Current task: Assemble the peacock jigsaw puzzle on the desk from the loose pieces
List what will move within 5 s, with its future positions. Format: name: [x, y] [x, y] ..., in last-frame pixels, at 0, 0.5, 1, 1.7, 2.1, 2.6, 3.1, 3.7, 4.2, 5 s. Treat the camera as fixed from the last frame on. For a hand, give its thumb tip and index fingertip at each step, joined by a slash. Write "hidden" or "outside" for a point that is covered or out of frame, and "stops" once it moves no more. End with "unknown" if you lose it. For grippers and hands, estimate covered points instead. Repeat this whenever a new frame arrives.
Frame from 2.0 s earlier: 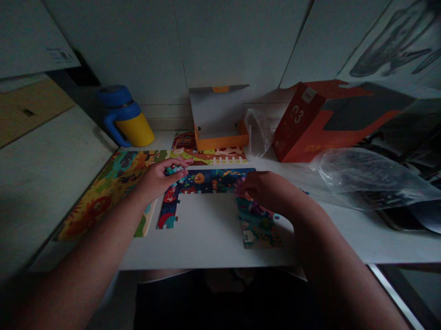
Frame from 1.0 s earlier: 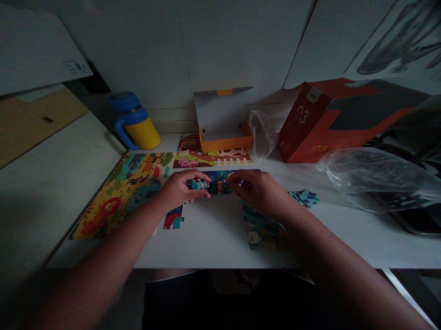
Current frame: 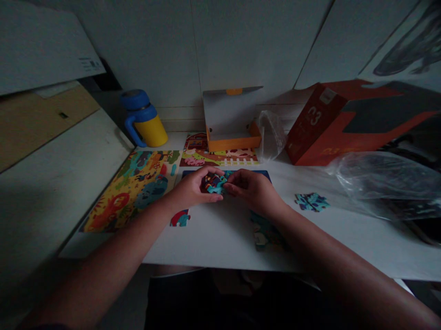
stack of loose puzzle pieces: [210, 183] [208, 180] [194, 171] [194, 171] [195, 171] [195, 171] [197, 173] [210, 185] [199, 168] [196, 166]
teal and navy puzzle piece: [219, 184] [231, 178] [242, 196] [241, 200] [241, 199] [241, 199] [241, 199] [241, 200] [241, 200] hidden
dark blue puzzle piece: hidden hidden hidden hidden hidden hidden hidden [217, 186] [238, 174] [226, 199]
left hand: [222, 200]/[222, 175] [221, 191]/[217, 174] [207, 178]/[203, 164] [206, 178]/[204, 165] [207, 178]/[204, 165] [208, 178]/[205, 166] [209, 179]/[205, 166] [223, 200]/[223, 180] [207, 171]/[204, 160] [205, 170]/[201, 160]
right hand: [224, 186]/[228, 188] [233, 174]/[240, 177] [246, 197]/[245, 193] [246, 210]/[243, 195] [244, 210]/[241, 192] [243, 209]/[241, 195] [250, 196]/[242, 199] [222, 190]/[229, 191] [242, 173]/[248, 169] [232, 198]/[235, 203]

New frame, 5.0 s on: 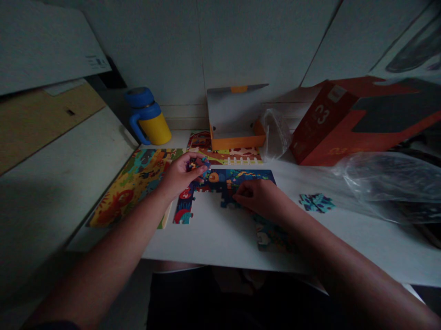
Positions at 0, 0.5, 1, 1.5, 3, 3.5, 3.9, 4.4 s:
stack of loose puzzle pieces: [199, 164] [200, 165] [205, 170] [213, 184] [192, 160] stops
navy puzzle piece with orange patch: hidden hidden hidden [219, 183] [201, 201] stops
left hand: [208, 168]/[204, 158] [208, 170]/[205, 159] [215, 176]/[212, 163] [225, 199]/[228, 177] [200, 162]/[198, 151] stops
right hand: [235, 197]/[238, 201] [229, 207]/[226, 195] [230, 194]/[229, 192] [227, 187]/[231, 185] [206, 195]/[204, 197] [207, 192]/[205, 193] [199, 208]/[200, 199] [200, 207]/[201, 203]

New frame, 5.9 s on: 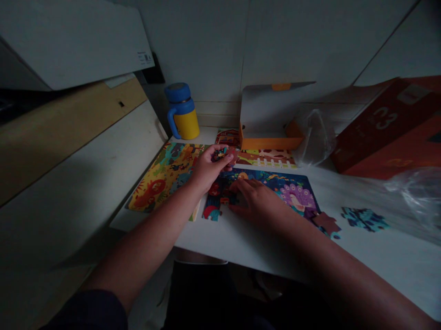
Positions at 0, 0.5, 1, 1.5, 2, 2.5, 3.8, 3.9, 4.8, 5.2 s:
stack of loose puzzle pieces: [223, 155] [222, 155] [222, 155] [222, 155] [222, 154] [223, 154] [232, 162] [225, 155] stops
navy puzzle piece with orange patch: [229, 198] [228, 197] [246, 198] [245, 199] [246, 199] [245, 200] [246, 199] [246, 199] hidden hidden
reddish brown puzzle piece: hidden hidden hidden hidden hidden hidden [252, 165] [247, 176] [232, 194] [230, 195]
left hand: [235, 156]/[228, 148] [235, 156]/[228, 148] [234, 156]/[226, 148] [235, 156]/[227, 148] [235, 156]/[226, 149] [235, 156]/[227, 149] [242, 168]/[240, 154] [236, 160]/[230, 149] stops
right hand: [233, 205]/[231, 192] [234, 206]/[234, 193] [253, 206]/[247, 191] [251, 207]/[241, 197] [252, 209]/[242, 199] [237, 210]/[228, 200] [259, 166]/[261, 167] [252, 176]/[254, 178] [238, 195]/[238, 201] [233, 200]/[232, 200]

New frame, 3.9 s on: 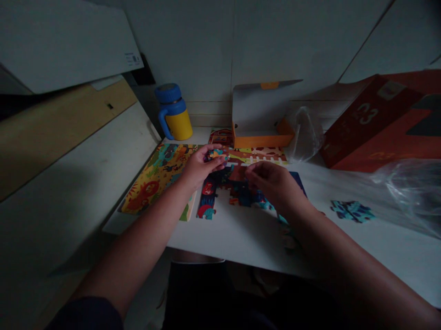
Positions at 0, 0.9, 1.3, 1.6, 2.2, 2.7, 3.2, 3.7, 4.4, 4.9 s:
stack of loose puzzle pieces: [216, 154] [215, 155] [216, 155] [215, 155] [223, 167] [224, 164] [225, 162] stops
reddish brown puzzle piece: [238, 174] [224, 192] [222, 194] [220, 193] [225, 193] stops
orange and teal puzzle piece: hidden hidden hidden hidden [232, 168] [239, 164] [240, 172] [239, 207] [237, 212] [237, 214]
left hand: [227, 159]/[222, 148] [225, 157]/[219, 149] [226, 157]/[219, 149] [226, 157]/[219, 149] [238, 180]/[237, 161] [235, 173]/[235, 157] [233, 170]/[231, 154] [229, 166]/[225, 153] stops
right hand: [243, 174]/[246, 176] [230, 193]/[231, 199] [226, 198]/[225, 199] [222, 202]/[218, 201] [238, 170]/[243, 174] [245, 165]/[251, 169] [244, 172]/[248, 172] [249, 206]/[253, 210] [242, 212]/[241, 210] [244, 210]/[242, 209]

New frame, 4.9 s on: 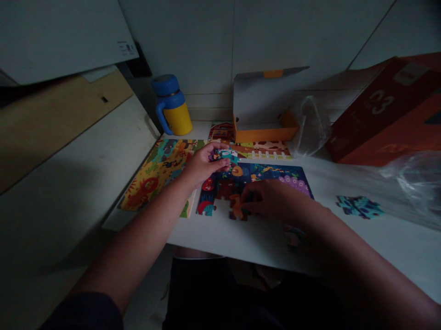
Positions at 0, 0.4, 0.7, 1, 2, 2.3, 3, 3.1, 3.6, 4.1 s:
stack of loose puzzle pieces: [224, 155] [227, 163] [224, 160] [223, 155] [223, 155] [224, 156] [227, 158] [231, 160] [234, 170] [233, 159]
dark teal puzzle piece: hidden [238, 165] [241, 164] [245, 164] [256, 213] stops
turquoise and white puzzle piece: hidden hidden hidden hidden hidden hidden hidden hidden [254, 175] [272, 211]
left hand: [231, 162]/[227, 149] [238, 173]/[236, 157] [235, 164]/[233, 153] [230, 157]/[225, 148] [230, 157]/[225, 149] [231, 158]/[226, 150] [231, 158]/[228, 151] [232, 161]/[233, 152] [245, 180]/[248, 166] [237, 163]/[236, 152]
right hand: [246, 206]/[244, 206] [245, 171]/[250, 166] [248, 168]/[254, 169] [250, 167]/[257, 168] [267, 216]/[270, 219] [267, 213]/[269, 218] [261, 215]/[256, 208] [260, 215]/[256, 206] [255, 180]/[257, 182] [284, 202]/[282, 202]

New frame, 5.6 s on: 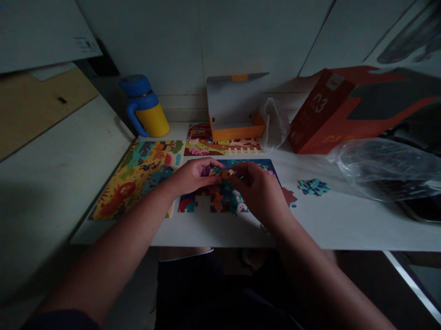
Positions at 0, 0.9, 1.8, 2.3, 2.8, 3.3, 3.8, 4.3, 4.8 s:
stack of loose puzzle pieces: [212, 171] [206, 160] [207, 161] [207, 160] [206, 160] [206, 160] [205, 158] [207, 160] [208, 173]
brown and green puzzle piece: [228, 174] [251, 223] [235, 225] [217, 222] [215, 222] [220, 222] stops
left hand: [222, 180]/[224, 169] [216, 165]/[213, 156] [216, 164]/[214, 156] [215, 164]/[213, 156] [215, 164]/[214, 157] [215, 163]/[213, 156] [213, 161]/[209, 153] [215, 165]/[213, 153] [223, 182]/[222, 171]
right hand: [232, 176]/[232, 171] [260, 229]/[258, 225] [241, 230]/[237, 214] [227, 221]/[220, 213] [216, 234]/[210, 216] [233, 226]/[226, 206] [244, 214]/[243, 196] [248, 204]/[245, 188] [234, 182]/[235, 182]

